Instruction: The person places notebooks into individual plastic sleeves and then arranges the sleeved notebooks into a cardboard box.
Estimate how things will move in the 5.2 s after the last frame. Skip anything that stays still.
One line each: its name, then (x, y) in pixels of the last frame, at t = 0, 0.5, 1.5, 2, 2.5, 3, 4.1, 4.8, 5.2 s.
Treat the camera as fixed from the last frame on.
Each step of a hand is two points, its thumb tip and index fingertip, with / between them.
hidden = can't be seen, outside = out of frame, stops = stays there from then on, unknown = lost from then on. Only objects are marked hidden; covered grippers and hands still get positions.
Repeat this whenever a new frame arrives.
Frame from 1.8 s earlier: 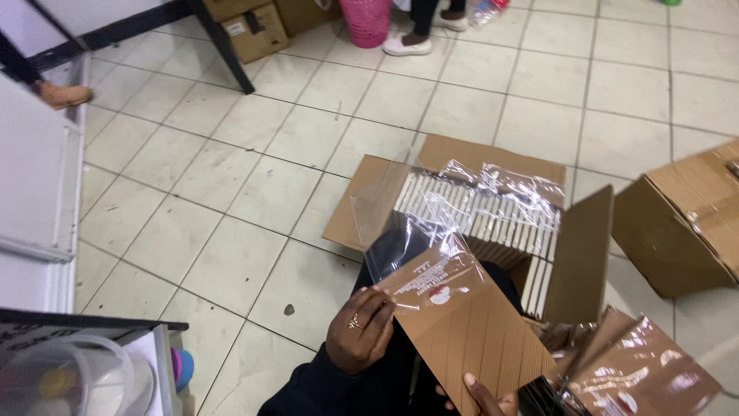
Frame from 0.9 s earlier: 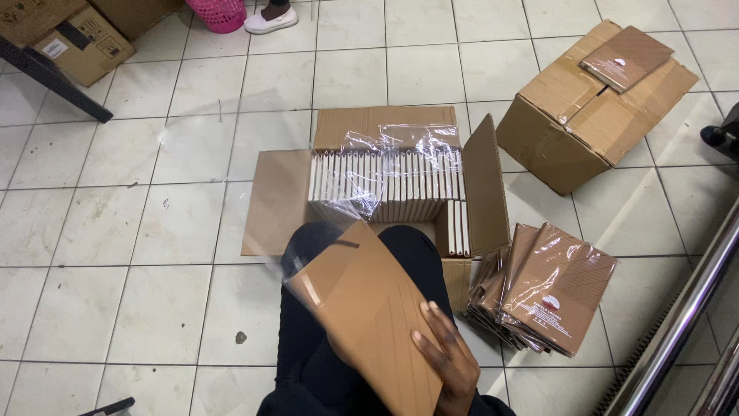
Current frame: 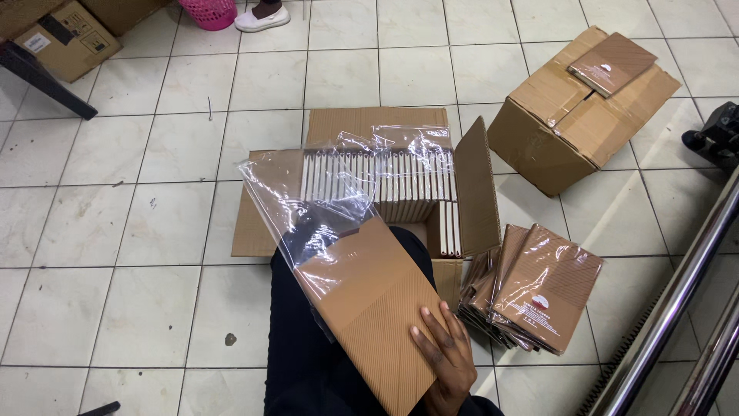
brown notebook: (375, 310) (383, 297) (376, 261) (387, 266) (388, 270) (385, 258) (372, 276) (384, 266) (391, 261)
clear plastic sleeve: (312, 220) (315, 216) (376, 265) (387, 274) (388, 276) (386, 271) (372, 284) (384, 266) (391, 261)
right hand: (432, 351)/(413, 329) (398, 348)/(407, 321) (416, 332)/(413, 331) (392, 328)/(388, 312) (401, 331)/(414, 310) (414, 315)/(423, 289) (414, 369)/(407, 342) (428, 325)/(424, 328) (428, 320)/(441, 318)

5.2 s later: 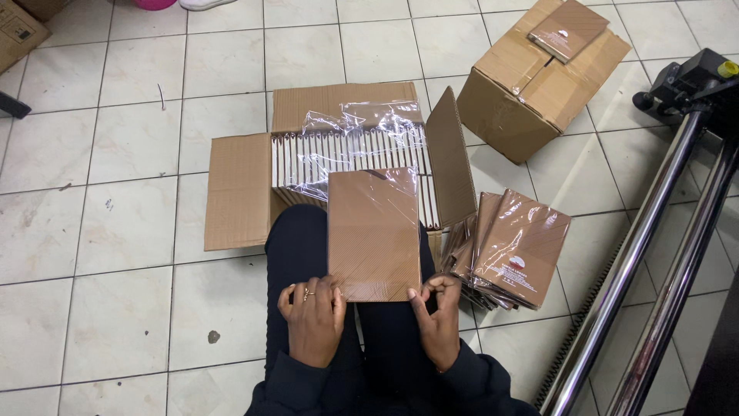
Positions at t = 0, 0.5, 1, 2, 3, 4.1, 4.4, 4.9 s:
brown notebook: (374, 236) (379, 239) (447, 263) (526, 236) stops
clear plastic sleeve: (374, 236) (379, 239) (447, 263) (526, 236) stops
clear plastic sleeve: (318, 153) (318, 153) (318, 153) (326, 135) (304, 309) (357, 318) (353, 285) (352, 288)
left hand: (336, 288)/(334, 279) (364, 322)/(379, 299) (415, 316)/(430, 310) (317, 148)/(324, 145) (229, 297)/(238, 304) (261, 277)/(269, 287) (255, 274)/(272, 282) (263, 294)/(272, 284)
right hand: (414, 290)/(426, 288) (427, 275)/(428, 278) (471, 292)/(463, 268) (495, 268)/(502, 235) (375, 266)/(379, 269) (433, 257)/(433, 259) (424, 260)/(438, 221) (417, 279)/(417, 279)

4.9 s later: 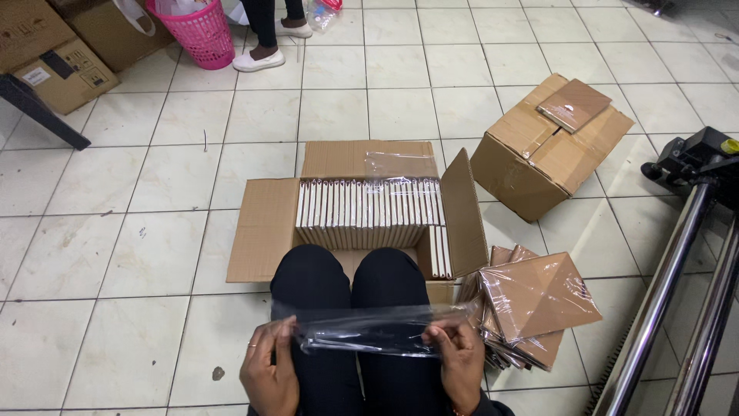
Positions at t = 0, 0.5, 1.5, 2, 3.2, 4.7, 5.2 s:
clear plastic sleeve: (369, 329) (364, 333) (210, 256) (290, 251) (316, 260) (322, 243) (366, 220)
brown notebook: (433, 251) (433, 251) (416, 253) (428, 359) (403, 332) (370, 320) (385, 305)
left hand: (287, 329)/(296, 320) (280, 335)/(291, 335) (149, 290)/(149, 293) (297, 295)/(295, 288) (337, 311)/(346, 305) (377, 290)/(385, 274) (382, 299)/(388, 282)
right hand: (432, 327)/(431, 328) (437, 315)/(430, 302) (429, 258)/(428, 250) (471, 347)/(472, 349) (441, 343)/(452, 307) (383, 374)/(401, 340) (393, 365)/(406, 325)

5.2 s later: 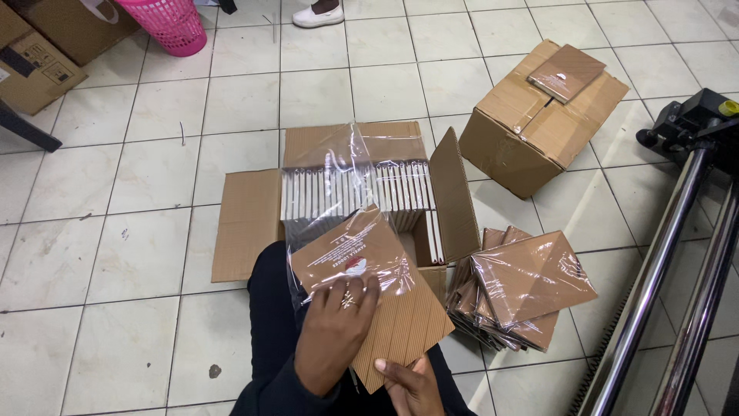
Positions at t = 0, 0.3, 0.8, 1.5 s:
clear plastic sleeve: (341, 214) (336, 222) (354, 222) (375, 227)
brown notebook: (372, 297) (364, 291) (375, 291) (392, 290)
left hand: (364, 296)/(370, 277) (365, 303)/(369, 297) (360, 311)/(345, 283) (343, 269)/(350, 255)
right hand: (381, 361)/(395, 317) (375, 356)/(381, 318) (386, 350)/(395, 313) (403, 340)/(413, 326)

